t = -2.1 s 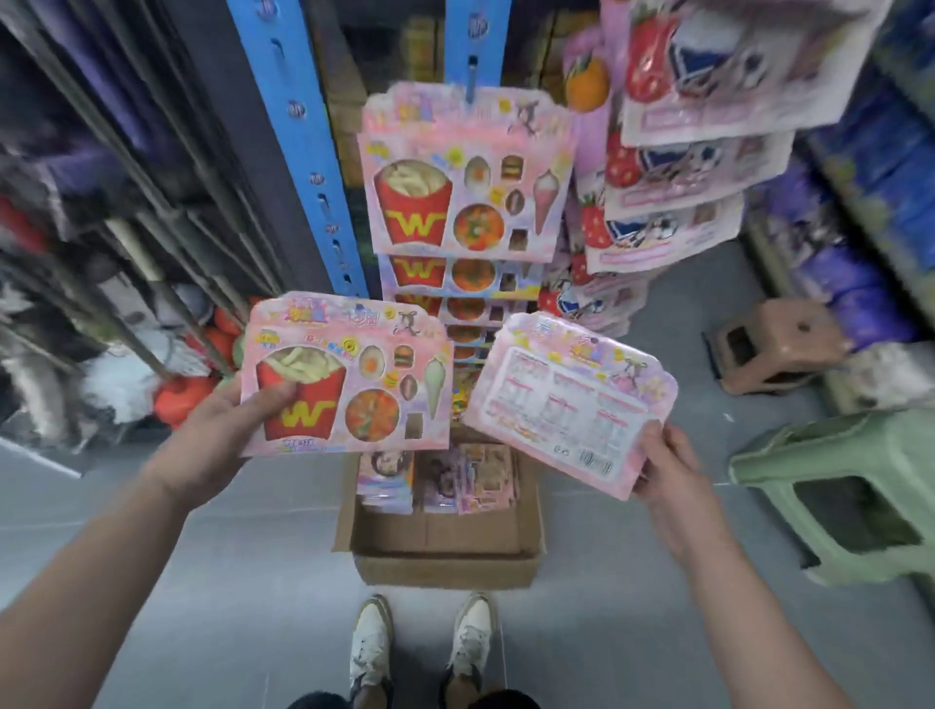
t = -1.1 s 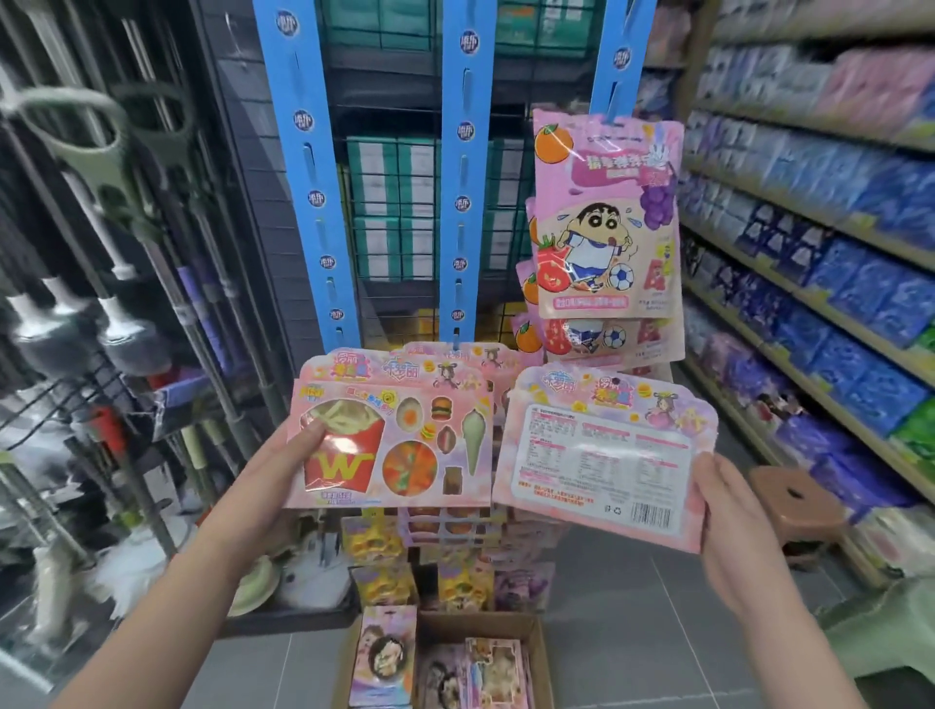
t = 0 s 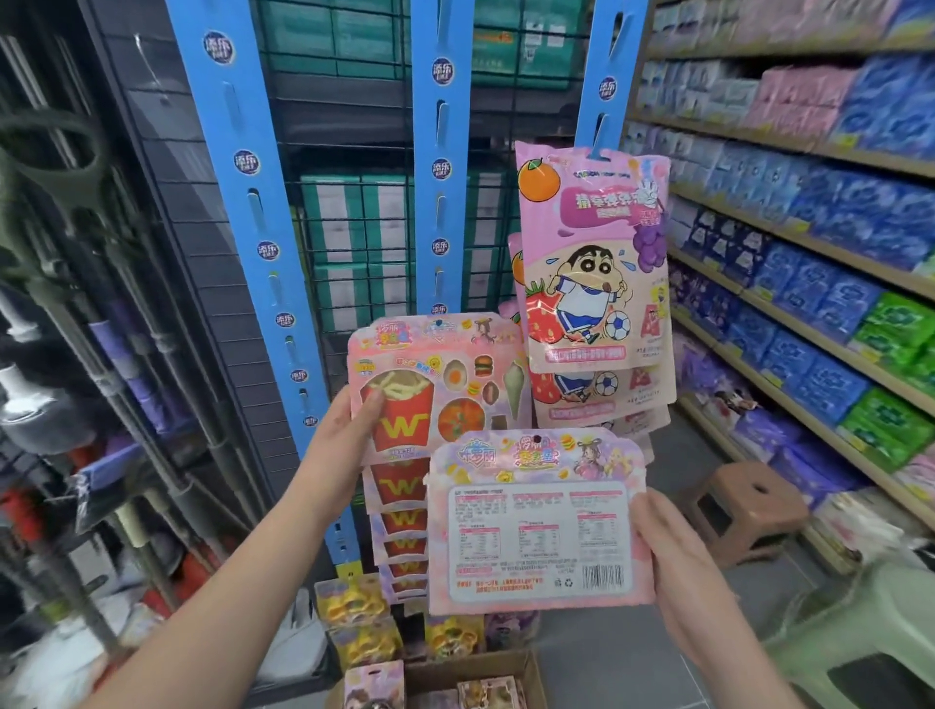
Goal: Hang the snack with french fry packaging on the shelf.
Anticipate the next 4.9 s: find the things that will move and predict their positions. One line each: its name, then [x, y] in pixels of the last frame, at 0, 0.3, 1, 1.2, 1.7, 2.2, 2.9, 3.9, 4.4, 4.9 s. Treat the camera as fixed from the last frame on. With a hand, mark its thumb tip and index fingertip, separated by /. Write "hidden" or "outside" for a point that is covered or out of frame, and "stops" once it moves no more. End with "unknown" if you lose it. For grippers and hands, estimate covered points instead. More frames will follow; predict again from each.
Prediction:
pink french fry snack box: [438, 387] [437, 393] [435, 412] [441, 452] stops
pink french fry snack box: [538, 520] [532, 525] [512, 521] [506, 509] [411, 461] [409, 452] [422, 383] [434, 356] stops
left hand: [382, 389]/[394, 381] [381, 387]/[392, 384] [386, 416]/[382, 417] [374, 446]/[340, 410] [484, 562]/[412, 444] [349, 497]/[334, 439] [340, 418]/[328, 374] [375, 392]/[350, 355] [383, 411]/[356, 370] [408, 549]/[375, 494]
right hand: [631, 500]/[604, 488] [620, 502]/[594, 491] [599, 501]/[575, 487] [593, 489]/[572, 479] [495, 487]/[481, 456] [465, 474]/[434, 447] [503, 419]/[524, 377] [519, 387]/[528, 357] [521, 407]/[528, 375] [509, 545]/[511, 498]

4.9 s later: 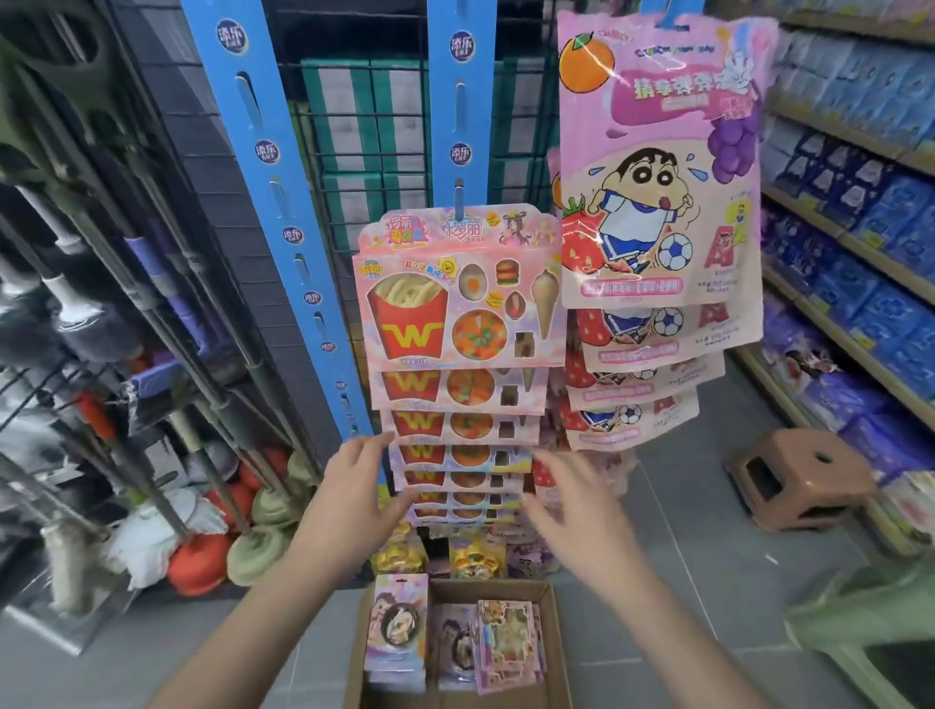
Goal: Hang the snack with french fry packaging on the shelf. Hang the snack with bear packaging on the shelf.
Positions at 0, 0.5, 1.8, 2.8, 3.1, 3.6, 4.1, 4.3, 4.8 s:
pink bear snack box: [508, 637] [508, 637] [508, 637] [517, 639] [522, 652] [531, 646] [562, 611] [586, 616] [623, 664]
pink bear snack box: [497, 681] [497, 681] [497, 681] [497, 681] [519, 633] [519, 632] [518, 613] [531, 598] outside
left hand: [418, 482]/[389, 425] [449, 636]/[437, 582] [460, 695]/[462, 659] [461, 651]/[462, 632] [488, 642]/[481, 620] [484, 632]/[472, 628] [450, 637]/[450, 627] [448, 622]/[441, 617] [364, 635]/[366, 573]
right hand: [521, 489]/[530, 442] [536, 627]/[532, 571] [514, 708]/[519, 680] [520, 680]/[516, 686] [533, 705]/outside [537, 700]/[532, 699] [587, 663]/[578, 656] [619, 644]/[603, 636] [668, 559]/[662, 524]

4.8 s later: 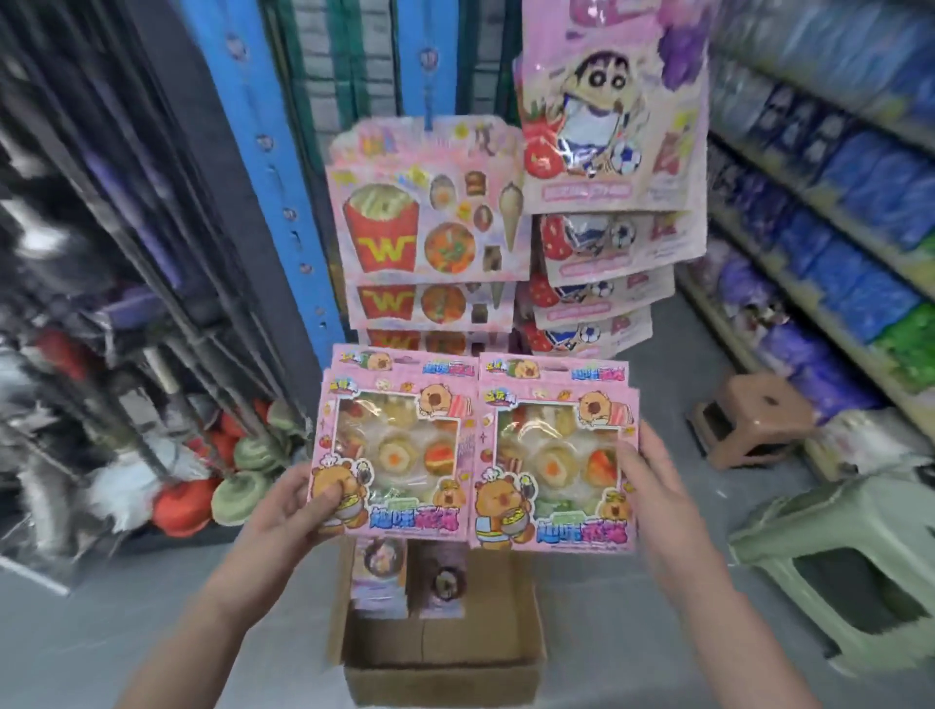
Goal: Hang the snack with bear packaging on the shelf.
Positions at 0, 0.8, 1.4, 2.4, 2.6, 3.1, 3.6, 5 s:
pink bear snack box: [557, 453] [486, 219] [440, 104] [476, 149] [488, 148] [436, 209] stops
pink bear snack box: [397, 443] [186, 198] [176, 141] [311, 150] [339, 131] outside [422, 23] [436, 134]
left hand: [348, 502]/[348, 468] [117, 285]/[189, 252] [137, 238]/[164, 217] [245, 207]/[258, 198] [283, 175]/[285, 183] [340, 35]/outside [360, 83]/outside [350, 528]/[338, 478]
right hand: [614, 442]/[610, 413] [545, 186]/[583, 150] [504, 78]/[510, 41] [497, 162]/[516, 114] [490, 139]/[508, 108] [496, 25]/outside [494, 82]/outside [421, 487]/[416, 442]

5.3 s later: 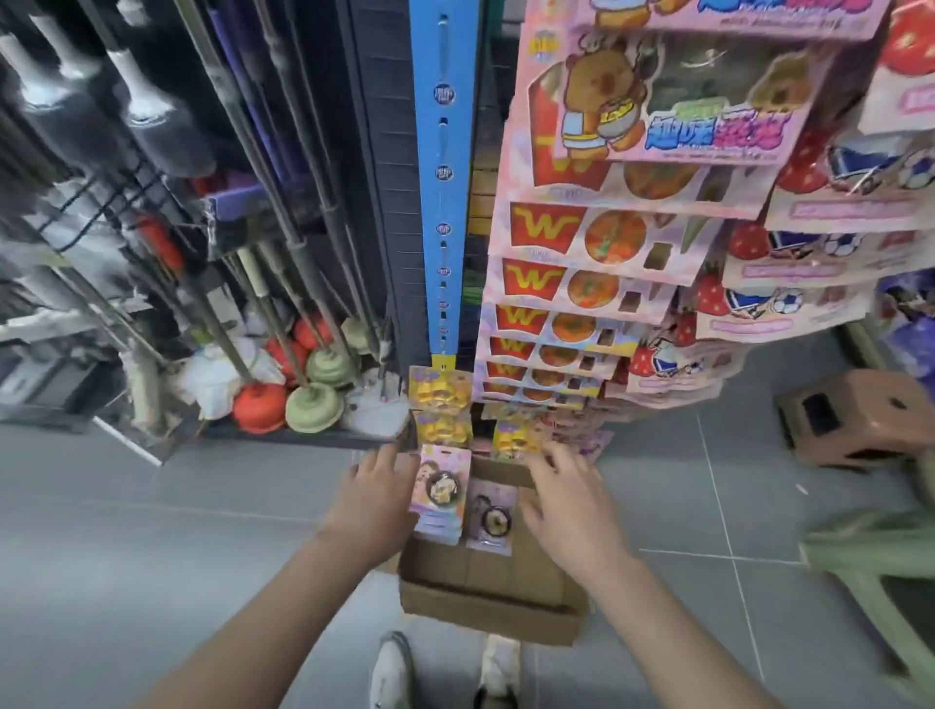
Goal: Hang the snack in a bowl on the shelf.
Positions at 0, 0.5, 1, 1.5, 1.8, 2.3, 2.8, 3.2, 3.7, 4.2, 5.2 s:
noodle bowl candy pack: [441, 482] [441, 482] [441, 482] [439, 481] [468, 488] [491, 503] [493, 504] [476, 488] [443, 452] [432, 417] [439, 388]
noodle bowl candy pack: hidden hidden hidden hidden [432, 487] [449, 495] [446, 497] [402, 486] [320, 433] [340, 406] [369, 392]
left hand: [417, 507]/[414, 456] [411, 514]/[409, 487] [410, 527]/[409, 502] [407, 524]/[405, 501] [417, 511]/[410, 497] [443, 510]/[429, 496] [449, 519]/[424, 506] [398, 511]/[384, 504] [319, 468]/[310, 447] [328, 441]/[329, 416] [355, 422]/[357, 404]
right hand: [522, 498]/[523, 453] [485, 526]/[489, 496] [454, 516]/[468, 504] [446, 486]/[457, 492] [477, 497]/[488, 505] [507, 515]/[515, 519] [506, 513]/[517, 516] [496, 507]/[500, 501] [461, 475]/[480, 460] [450, 429]/[463, 419] [455, 400]/[470, 387]

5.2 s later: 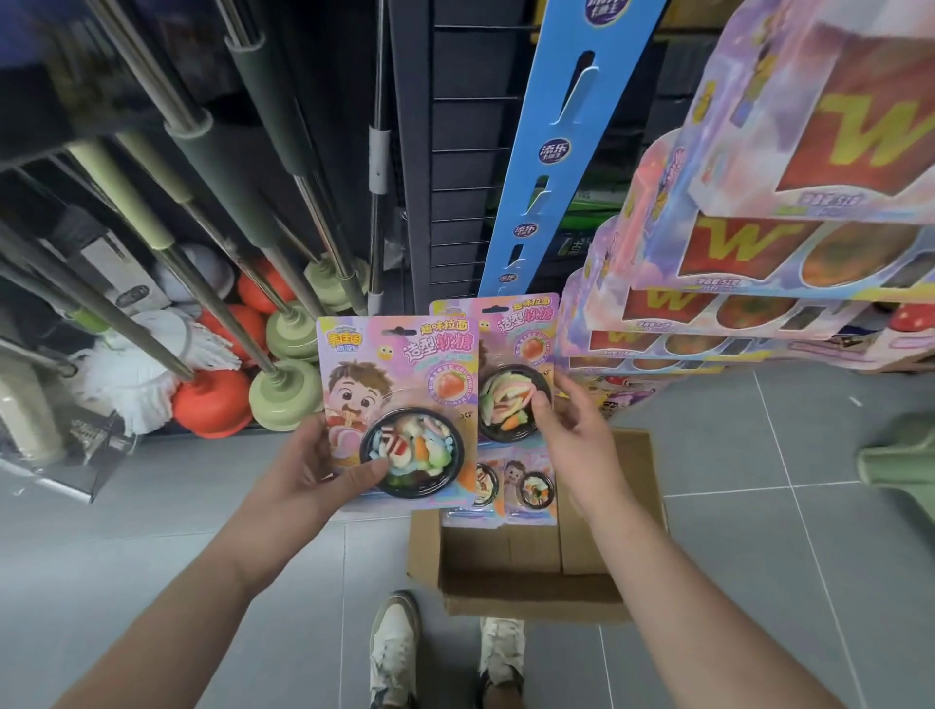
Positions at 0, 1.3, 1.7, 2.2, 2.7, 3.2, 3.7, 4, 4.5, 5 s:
noodle bowl candy pack: [504, 377] [511, 360] [553, 346] [553, 346] [553, 346] [553, 346] [553, 346] [553, 346] [553, 346] hidden
noodle bowl candy pack: [397, 412] [419, 413] [460, 382] [504, 329] [490, 339] [491, 334] [491, 331] [493, 313] [468, 308] [468, 308]
left hand: [381, 469]/[374, 428] [401, 473]/[391, 424] [446, 447]/[430, 403] [485, 384]/[475, 346] [477, 390]/[466, 359] [480, 387]/[468, 357] [475, 378]/[459, 358] [471, 381]/[442, 351] [480, 507]/[460, 473] [485, 502]/[453, 464]
right hand: [531, 391]/[545, 365] [528, 393]/[542, 370] [509, 440]/[526, 388] [553, 395]/[578, 337] [544, 392]/[569, 331] [543, 388]/[566, 334] [541, 390]/[562, 338] [541, 412]/[565, 368] [563, 516]/[564, 482] [560, 528]/[563, 506]

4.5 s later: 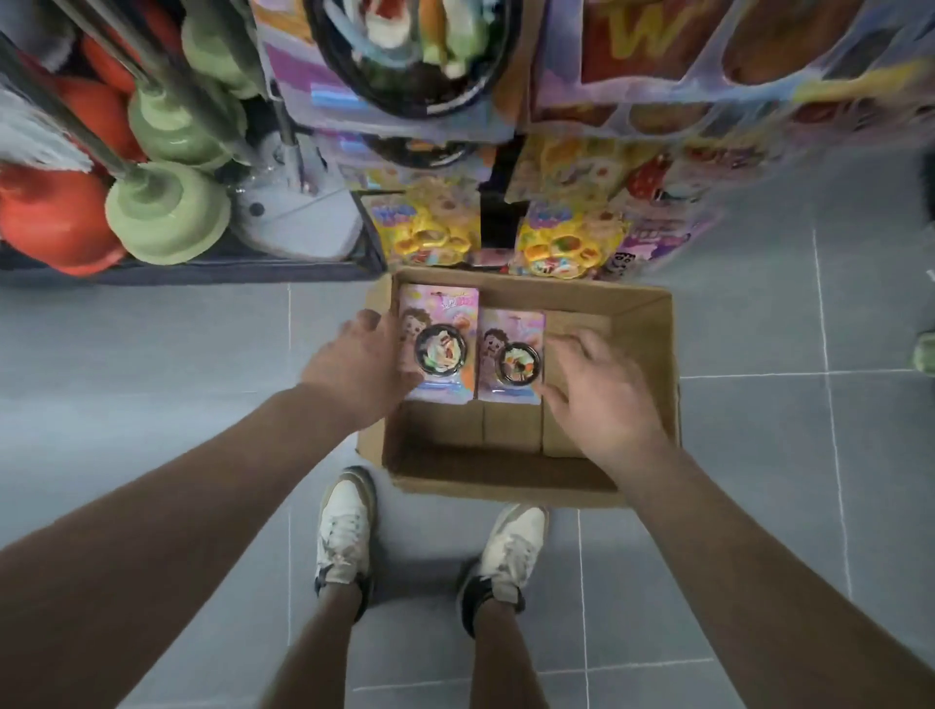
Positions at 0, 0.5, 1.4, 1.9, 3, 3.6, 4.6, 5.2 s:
noodle bowl candy pack: [437, 342] [437, 342] [458, 333] [450, 332] hidden hidden hidden hidden
noodle bowl candy pack: [511, 355] [511, 355] [511, 357] [506, 352] hidden hidden hidden outside
left hand: [420, 368]/[396, 322] [447, 372]/[408, 323] [450, 348]/[425, 323] [443, 347]/[419, 321] unknown
right hand: [541, 385]/[548, 339] [541, 405]/[548, 381] [519, 367]/[536, 369] [516, 365]/[537, 368] unknown

